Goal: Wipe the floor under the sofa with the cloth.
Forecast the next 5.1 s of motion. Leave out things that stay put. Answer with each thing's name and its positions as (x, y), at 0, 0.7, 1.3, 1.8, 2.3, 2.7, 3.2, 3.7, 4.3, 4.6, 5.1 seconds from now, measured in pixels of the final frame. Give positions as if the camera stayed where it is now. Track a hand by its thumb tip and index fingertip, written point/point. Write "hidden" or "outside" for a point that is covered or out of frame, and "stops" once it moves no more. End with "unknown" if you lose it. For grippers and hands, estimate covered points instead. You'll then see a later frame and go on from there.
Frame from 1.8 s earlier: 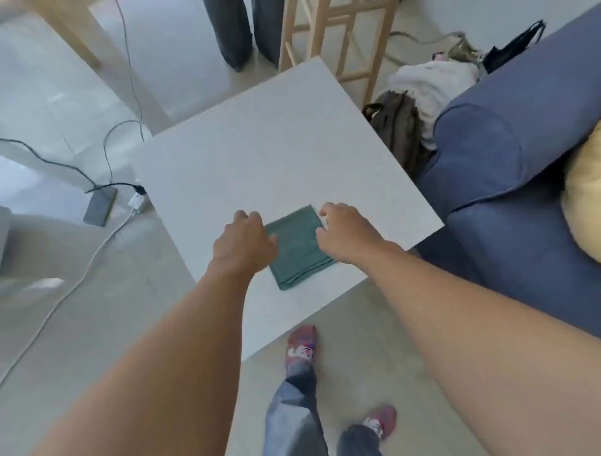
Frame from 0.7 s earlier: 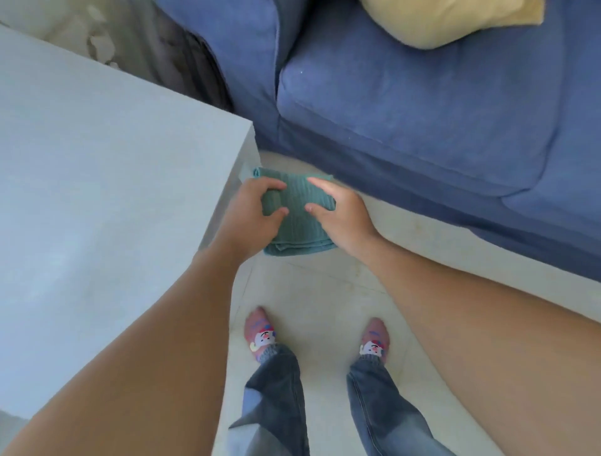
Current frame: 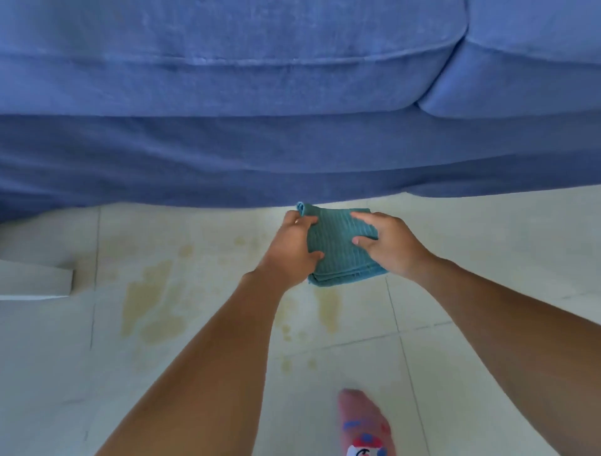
folded green cloth: (340, 245) (357, 223) (338, 241) (384, 267) (355, 302) (316, 340) (283, 351) (312, 309) (302, 298) (299, 296) (317, 264)
left hand: (321, 255)/(314, 219) (304, 262)/(302, 208) (277, 271)/(300, 207) (252, 297)/(274, 227) (232, 346)/(244, 261) (216, 349)/(219, 262) (185, 367)/(193, 277) (177, 337)/(186, 253) stops
right hand: (353, 240)/(351, 214) (349, 217)/(357, 193) (332, 240)/(335, 214) (378, 264)/(387, 240) (345, 303)/(359, 274) (301, 330)/(315, 297) (265, 356)/(268, 314) (297, 314)/(303, 280) (288, 299)/(290, 263) (269, 292)/(287, 261) (289, 251)/(315, 232)

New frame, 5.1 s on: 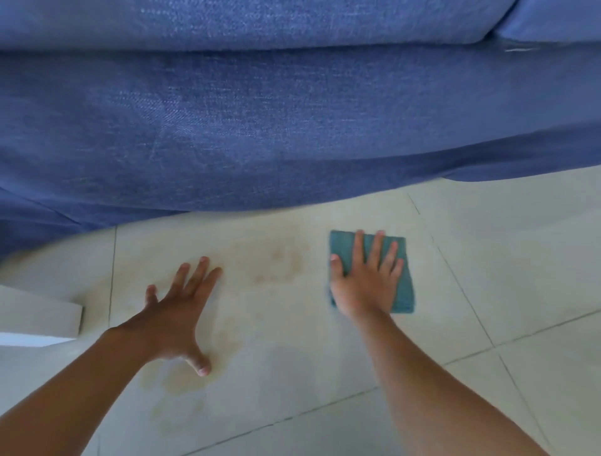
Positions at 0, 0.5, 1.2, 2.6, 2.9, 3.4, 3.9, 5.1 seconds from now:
folded green cloth: (371, 272) (355, 246) (175, 269) (324, 337) (297, 282) (210, 331) (247, 429) (262, 284)
left hand: (210, 381)/(216, 266) (201, 379)/(190, 270) outside/(97, 347) outside/(152, 332) outside/(128, 338) outside/(104, 367) outside/(163, 341) (90, 428)/(80, 367)
right hand: (337, 258)/(363, 236) (323, 236)/(343, 210) (127, 281)/(138, 240) (282, 340)/(301, 297) (257, 281)/(278, 244) (159, 348)/(177, 295) outside/(209, 391) (220, 289)/(241, 250)

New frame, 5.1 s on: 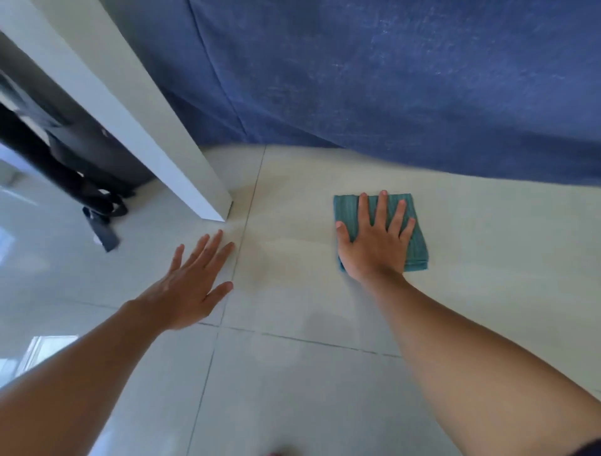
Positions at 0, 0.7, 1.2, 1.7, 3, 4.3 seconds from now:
folded green cloth: (379, 232) (246, 279) (276, 346) (492, 355) (351, 291) (366, 247)
left hand: (232, 283)/(229, 240) (167, 304)/(177, 265) (222, 286)/(224, 246) (348, 267)/(346, 224) (296, 254)/(290, 226) (306, 277)/(309, 227)
right hand: (342, 223)/(367, 196) (202, 295)/(218, 252) (236, 375)/(242, 316) (444, 335)/(477, 304) (335, 269)/(336, 250) (363, 239)/(374, 214)

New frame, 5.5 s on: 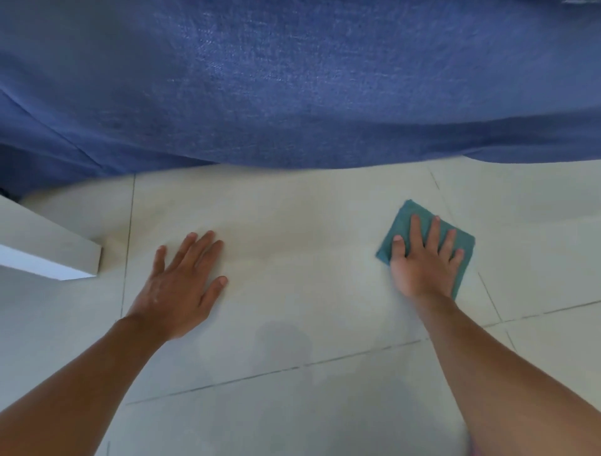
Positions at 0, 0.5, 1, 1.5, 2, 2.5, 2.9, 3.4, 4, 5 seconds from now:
folded green cloth: (427, 249) (193, 263) (164, 258) (312, 326) (406, 243) (291, 258) (291, 266) (287, 265) (293, 275) (276, 248)
left hand: (220, 278)/(216, 247) (103, 333)/(98, 296) (94, 355)/(85, 315) (187, 303)/(183, 274) (223, 282)/(221, 252) (218, 278)/(219, 257) (262, 257)/(256, 234) (262, 258)/(261, 255) (267, 269)/(277, 244) (237, 282)/(232, 231)
right hand: (400, 238)/(419, 216) (154, 278)/(159, 239) (123, 274)/(127, 236) (279, 338)/(287, 293) (379, 235)/(396, 210) (258, 264)/(271, 225) (329, 254)/(345, 235) (311, 259)/(319, 253) (309, 271)/(306, 254) (292, 236)/(292, 216)

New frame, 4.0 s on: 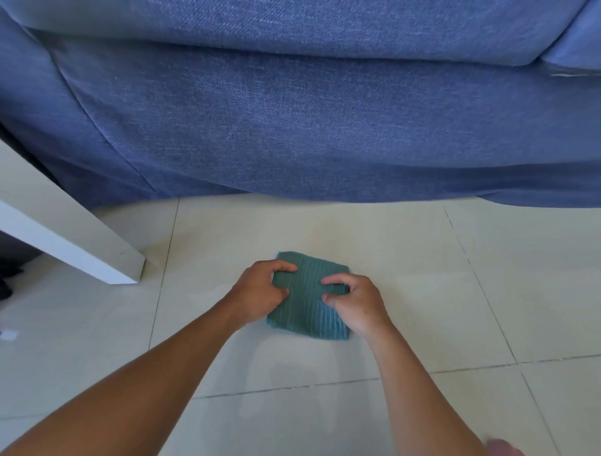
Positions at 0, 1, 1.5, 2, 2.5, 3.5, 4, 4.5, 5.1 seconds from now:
folded green cloth: (310, 296) (296, 270) (361, 294) (308, 305) (310, 303) (229, 293) (225, 294) (207, 216) (221, 308)
left hand: (287, 288)/(298, 266) (259, 298)/(259, 252) (256, 323)/(247, 259) (285, 282)/(275, 262) (324, 323)/(321, 278) (199, 295)/(189, 274) (192, 294)/(196, 298) (186, 229)/(179, 224) (198, 324)/(200, 306)
right hand: (325, 294)/(323, 278) (312, 259)/(313, 242) (335, 295)/(348, 269) (340, 288)/(354, 276) (347, 294)/(349, 271) (262, 278)/(267, 272) (246, 274)/(242, 270) (242, 215)/(240, 208) (252, 304)/(246, 291)

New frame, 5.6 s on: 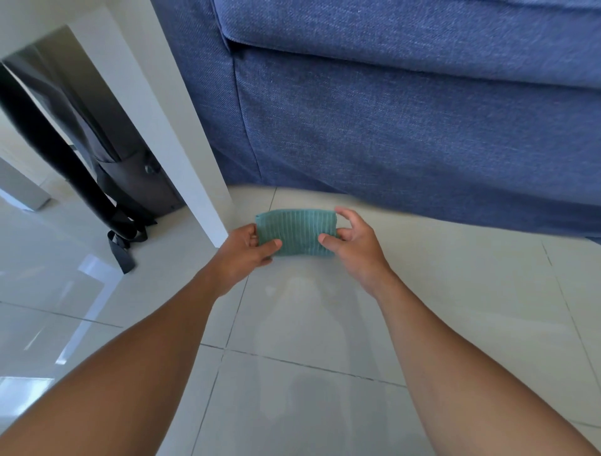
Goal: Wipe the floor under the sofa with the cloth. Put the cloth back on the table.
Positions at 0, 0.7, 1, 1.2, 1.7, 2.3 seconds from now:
folded green cloth: (296, 232) (307, 271) (323, 261) (319, 309) (313, 244) outside
left hand: (279, 244)/(277, 234) (284, 269)/(288, 259) (302, 277)/(303, 256) (297, 321)/(302, 308) (281, 226)/(275, 223) outside
right hand: (320, 237)/(332, 210) (330, 258)/(327, 241) (350, 266)/(351, 249) (345, 306)/(345, 290) (351, 221)/(348, 212) outside

